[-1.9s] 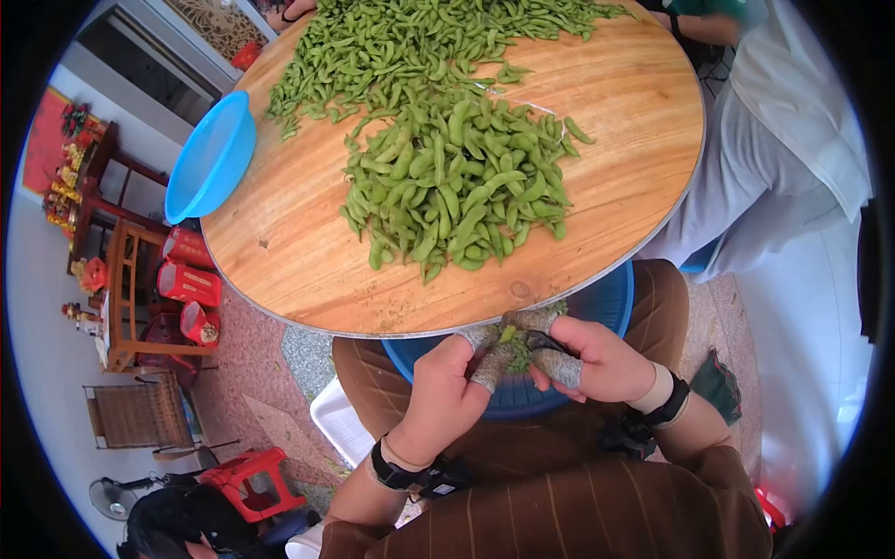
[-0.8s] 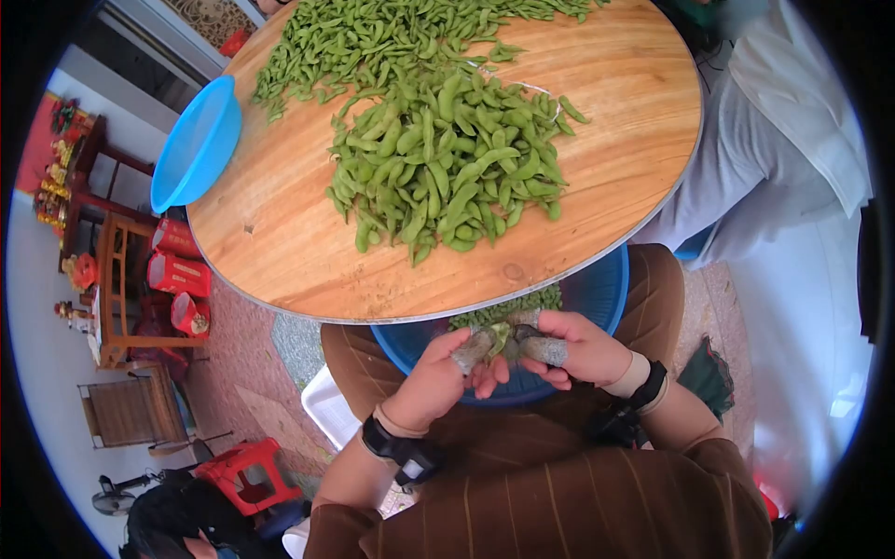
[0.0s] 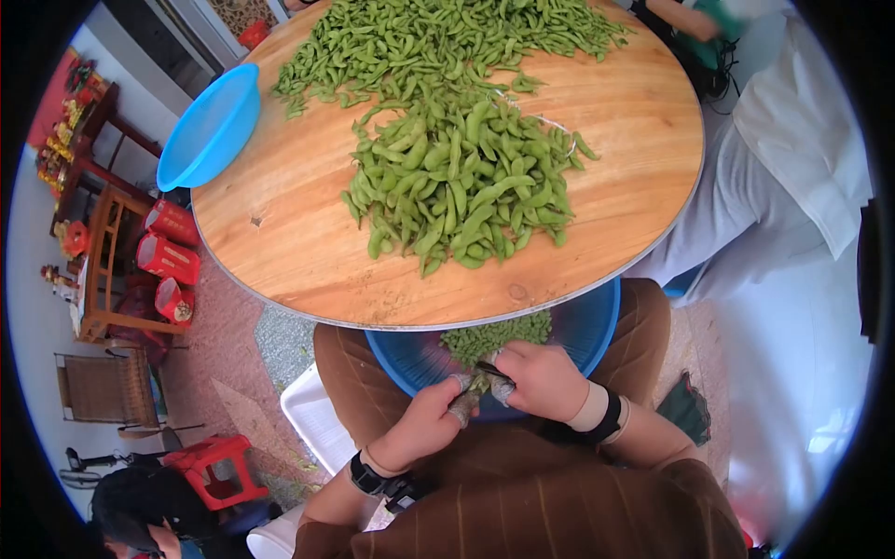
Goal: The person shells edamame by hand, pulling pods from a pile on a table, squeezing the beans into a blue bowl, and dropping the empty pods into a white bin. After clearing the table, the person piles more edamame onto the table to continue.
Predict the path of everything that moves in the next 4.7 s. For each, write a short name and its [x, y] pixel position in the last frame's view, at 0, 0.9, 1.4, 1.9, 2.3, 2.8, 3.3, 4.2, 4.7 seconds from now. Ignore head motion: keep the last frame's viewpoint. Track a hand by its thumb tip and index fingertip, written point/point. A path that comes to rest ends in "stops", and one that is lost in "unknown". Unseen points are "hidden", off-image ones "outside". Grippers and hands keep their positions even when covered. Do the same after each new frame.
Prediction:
small black shelling tool: [492, 372] [524, 362] [531, 233] [517, 297] [472, 366] [479, 250] [535, 271] [548, 337] [545, 352]
green edamame pod: [477, 383] [421, 374] hidden hidden hidden hidden hidden hidden hidden
green edamame pod: hidden hidden hidden [472, 327] [429, 323] hidden hidden hidden hidden
left hand: [466, 403]/[474, 405] [402, 406]/[410, 395] [360, 393]/[354, 371] [461, 340]/[480, 337] [432, 341]/[453, 335] [299, 399]/[283, 377] [456, 348]/[463, 308] [489, 358]/[506, 353] [487, 368]/[503, 342]
right hand: [501, 386]/[501, 368] [516, 376]/[516, 357] [514, 236]/[517, 215] [488, 325]/[488, 315] [467, 370]/[453, 347] [492, 272]/[486, 242] [532, 293]/[540, 273] [538, 366]/[531, 329] [536, 374]/[523, 340]

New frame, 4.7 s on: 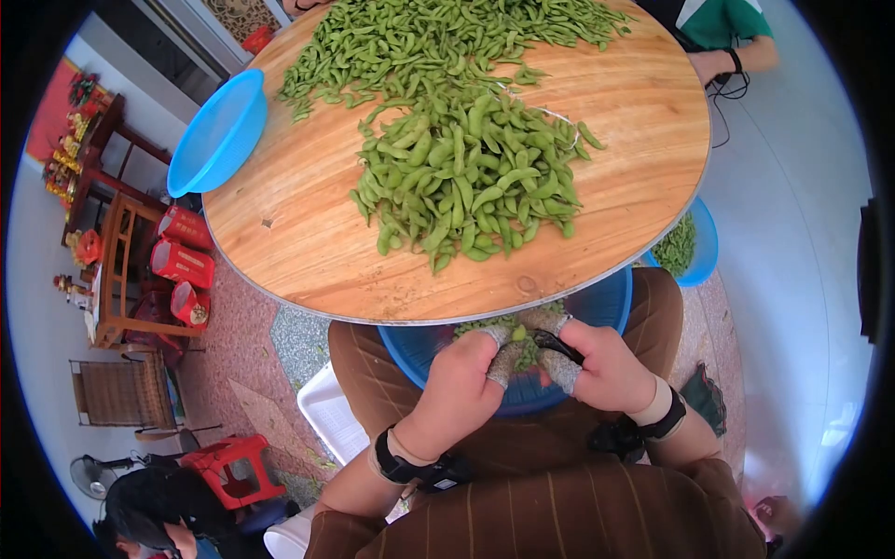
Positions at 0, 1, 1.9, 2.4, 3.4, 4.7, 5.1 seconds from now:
small black shelling tool: [554, 344] [553, 347] [550, 346] [534, 343] [545, 338] [543, 350] [530, 356]
green edamame pod: [519, 334] [522, 366] [504, 340] [483, 337] [500, 353] [511, 368] [499, 377]
left hand: [497, 361]/[513, 335] [501, 359]/[526, 372] [494, 343]/[508, 330] [480, 352]/[505, 338] [486, 359]/[502, 365] [495, 361]/[508, 383] [483, 377]/[490, 396]
right hand: [545, 367]/[532, 333] [532, 367]/[535, 357] [530, 363]/[543, 345] [508, 369]/[510, 347] [531, 363]/[524, 338] [525, 371]/[520, 352] [520, 369]/[534, 356]

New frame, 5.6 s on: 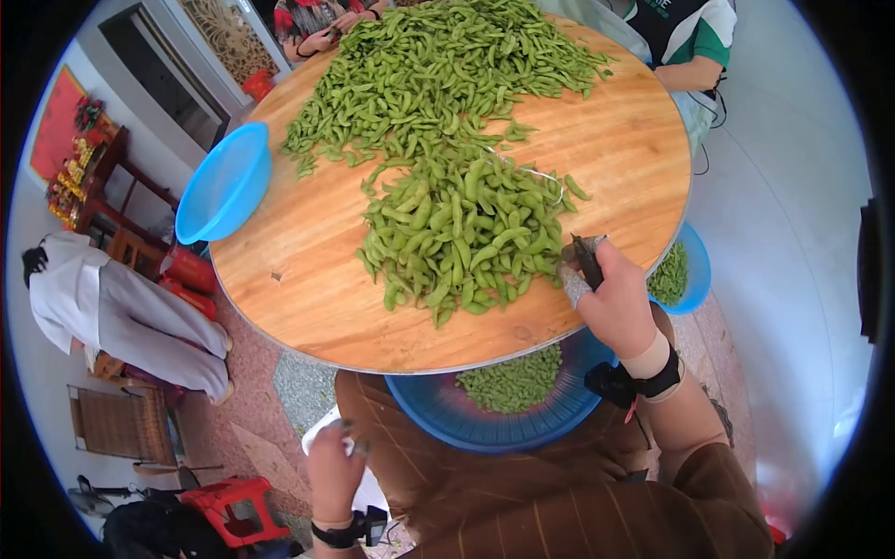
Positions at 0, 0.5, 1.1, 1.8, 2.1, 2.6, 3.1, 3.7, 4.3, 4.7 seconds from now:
small black shelling tool: [587, 261] [555, 381] [555, 375] [533, 395] [523, 392] [531, 392] [605, 258] [568, 335] [564, 353] [569, 378]
green edamame pod: [557, 275] [513, 341] [518, 367] [496, 403] [496, 408] [458, 418] hidden hidden hidden hidden
green edamame pod: hidden hidden hidden hidden hidden hidden [564, 258] [510, 300] [536, 357] [545, 382]
left hand: [367, 440]/[351, 429] [520, 355]/[536, 353] [517, 392]/[531, 389] [482, 409]/[491, 425] [474, 409]/[488, 434] [456, 428]/[461, 447] [389, 427]/[378, 415] [517, 328]/[529, 323] [519, 376]/[525, 366] [532, 402]/[537, 403]
right hand: [571, 276]/[580, 261] [545, 388]/[537, 360] [557, 393]/[529, 361] [530, 410]/[511, 378] [507, 410]/[503, 386] [525, 399]/[520, 381] [581, 273]/[593, 261] [546, 358]/[544, 318] [561, 377]/[536, 349] [563, 391]/[539, 376]

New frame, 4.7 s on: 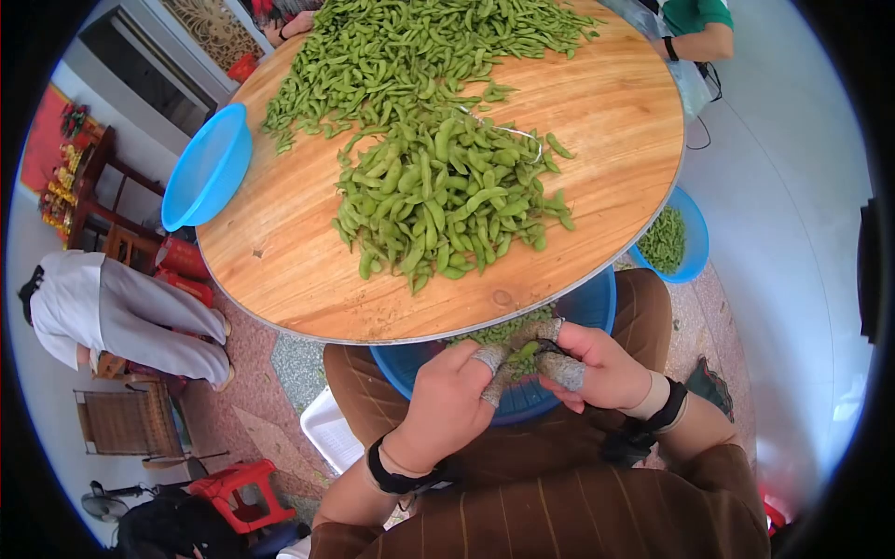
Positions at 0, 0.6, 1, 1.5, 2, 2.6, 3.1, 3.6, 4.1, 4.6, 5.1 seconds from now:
small black shelling tool: [551, 347] [549, 367] [531, 378] [526, 354] [544, 348] [529, 375] [532, 333] [528, 337] [529, 361] [527, 353] [535, 347]
green edamame pod: [526, 351] [515, 363] [509, 387] [494, 354] [499, 354] [512, 407] [492, 353] [497, 361] [503, 373] [509, 374] [499, 348]
left hand: [512, 372]/[518, 374] [502, 381]/[513, 384] [488, 400]/[517, 402] [491, 370]/[487, 354] [494, 373]/[508, 371] [489, 424]/[508, 419] [482, 375]/[494, 370] [493, 378]/[504, 377] [494, 394]/[506, 391] [492, 386]/[505, 383] [484, 377]/[499, 364]
right hand: [545, 361]/[519, 344] [536, 382]/[519, 365] [538, 390]/[501, 381] [523, 371]/[502, 361] [530, 366]/[516, 346] [519, 398]/[526, 376] [513, 358]/[514, 349] [514, 356]/[519, 338] [522, 384]/[529, 370] [516, 378]/[518, 366] [517, 361]/[527, 344]

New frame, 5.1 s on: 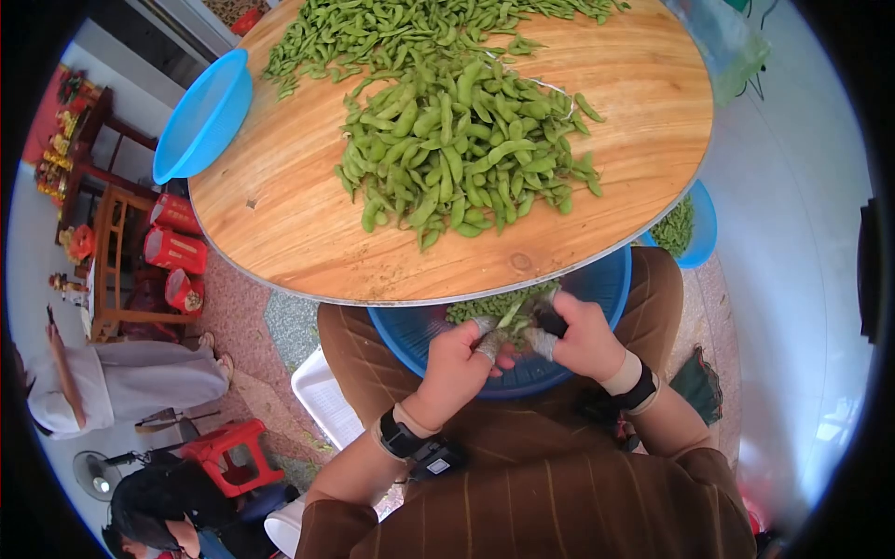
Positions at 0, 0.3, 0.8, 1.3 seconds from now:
small black shelling tool: [550, 320] [541, 320] [540, 323] [534, 352]
green edamame pod: [510, 317] [512, 321] [479, 308] [496, 404]
left hand: [491, 348]/[508, 335] [489, 347]/[506, 322] [473, 332]/[485, 317] [482, 396]/[498, 394]
right hand: [530, 333]/[540, 315] [530, 338]/[539, 325] [536, 331]/[540, 311] [523, 383]/[520, 359]

